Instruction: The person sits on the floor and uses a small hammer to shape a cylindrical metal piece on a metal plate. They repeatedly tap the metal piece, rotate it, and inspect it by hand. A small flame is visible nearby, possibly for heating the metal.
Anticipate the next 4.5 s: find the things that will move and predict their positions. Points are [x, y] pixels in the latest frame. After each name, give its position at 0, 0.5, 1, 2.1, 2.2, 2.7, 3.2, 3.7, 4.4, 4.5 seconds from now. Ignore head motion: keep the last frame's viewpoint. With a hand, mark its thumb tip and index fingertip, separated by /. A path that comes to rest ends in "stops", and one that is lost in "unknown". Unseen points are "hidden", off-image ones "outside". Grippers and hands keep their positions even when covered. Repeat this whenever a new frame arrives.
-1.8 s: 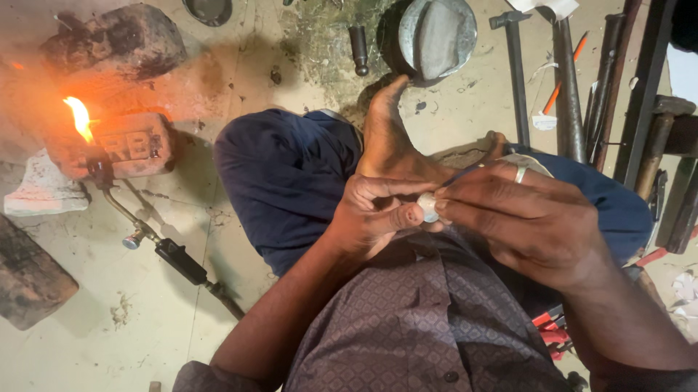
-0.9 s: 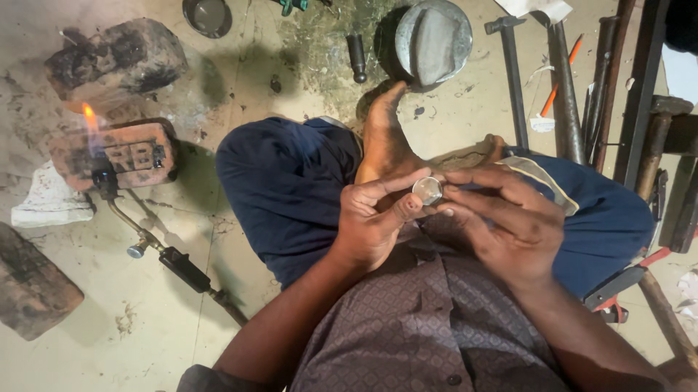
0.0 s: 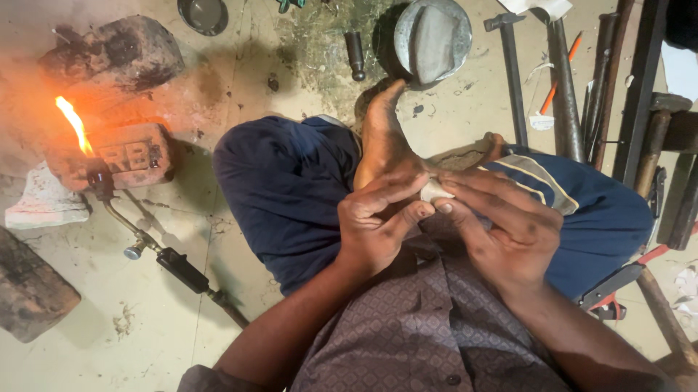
left hand: [429, 208]/[422, 179] [427, 207]/[423, 179] [411, 198]/[422, 170] [415, 205]/[425, 175] stops
right hand: [444, 199]/[449, 184] [440, 207]/[449, 184] [445, 206]/[458, 171] [439, 212]/[456, 178] [440, 211]/[456, 177] [448, 206]/[449, 193] [462, 199]/[449, 183] [464, 205]/[450, 193] [461, 192]/[447, 189] [462, 194]/[448, 188]

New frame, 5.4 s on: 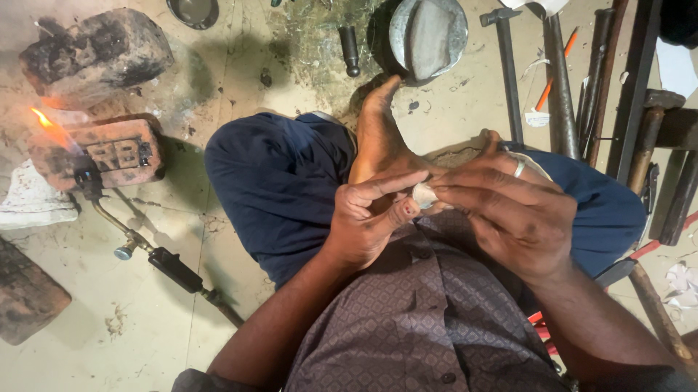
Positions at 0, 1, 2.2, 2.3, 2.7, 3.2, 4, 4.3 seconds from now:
small silver metal cone: [424, 196] [425, 195] [413, 188] [414, 190] [417, 197] [416, 205] [420, 210] [421, 210]
left hand: [414, 208]/[425, 178] [418, 205]/[423, 176] [394, 188]/[415, 168] [395, 189]/[417, 168] [401, 192]/[424, 178] [404, 202]/[421, 187] [410, 208]/[422, 193] [410, 207]/[423, 192]
right hand: [453, 196]/[440, 190] [458, 191]/[445, 186] [466, 185]/[463, 168] [465, 189]/[464, 170] [457, 197]/[438, 198] [441, 215]/[434, 209] [452, 222]/[440, 214] [452, 224]/[441, 214]

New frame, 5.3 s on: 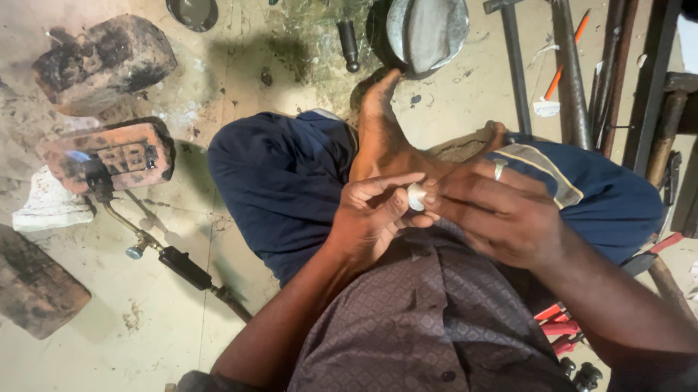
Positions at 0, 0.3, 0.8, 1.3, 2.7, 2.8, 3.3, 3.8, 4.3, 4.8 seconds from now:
small silver metal cone: [417, 197] [416, 193] [414, 192] [421, 187] [425, 203] [424, 204] [424, 212] stops
left hand: [403, 195]/[421, 179] [402, 190]/[418, 177] [401, 187]/[420, 172] [400, 183]/[420, 175] [410, 201]/[428, 185] [414, 207]/[429, 187] [419, 227]/[426, 195] stops
right hand: [437, 210]/[434, 201] [439, 210]/[430, 196] [432, 210]/[428, 197] [453, 198]/[454, 174] [444, 206]/[437, 198] [444, 208]/[435, 201] [448, 224]/[442, 214] [447, 233]/[440, 214] [454, 234]/[446, 220] [454, 236]/[444, 219]

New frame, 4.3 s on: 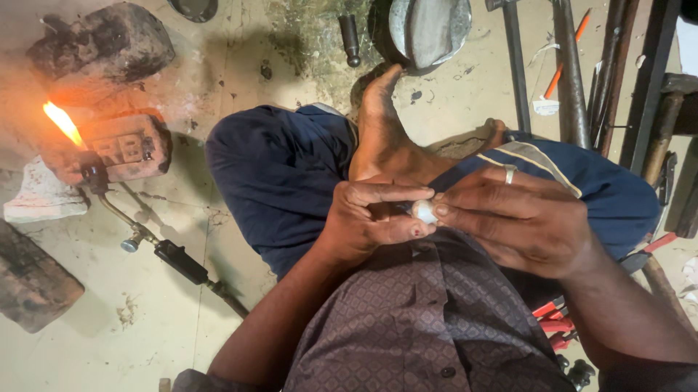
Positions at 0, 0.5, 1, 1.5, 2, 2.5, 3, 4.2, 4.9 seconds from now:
small silver metal cone: [424, 211] [425, 213] [424, 211] [424, 215] [421, 210] [421, 200] [418, 191] [427, 200] [432, 195]
left hand: [420, 227]/[427, 196] [420, 228]/[426, 196] [423, 227]/[427, 196] [423, 228]/[428, 196] [417, 221]/[423, 196] [408, 207]/[427, 180] [402, 188]/[434, 167] [408, 193]/[436, 195] [416, 198]/[431, 178]
right hand: [454, 230]/[446, 216] [453, 232]/[445, 215] [457, 229]/[443, 216] [462, 244]/[445, 218] [448, 224]/[437, 212] [465, 199]/[453, 180] [467, 201]/[458, 176] [458, 207]/[440, 203] [466, 196]/[448, 191]

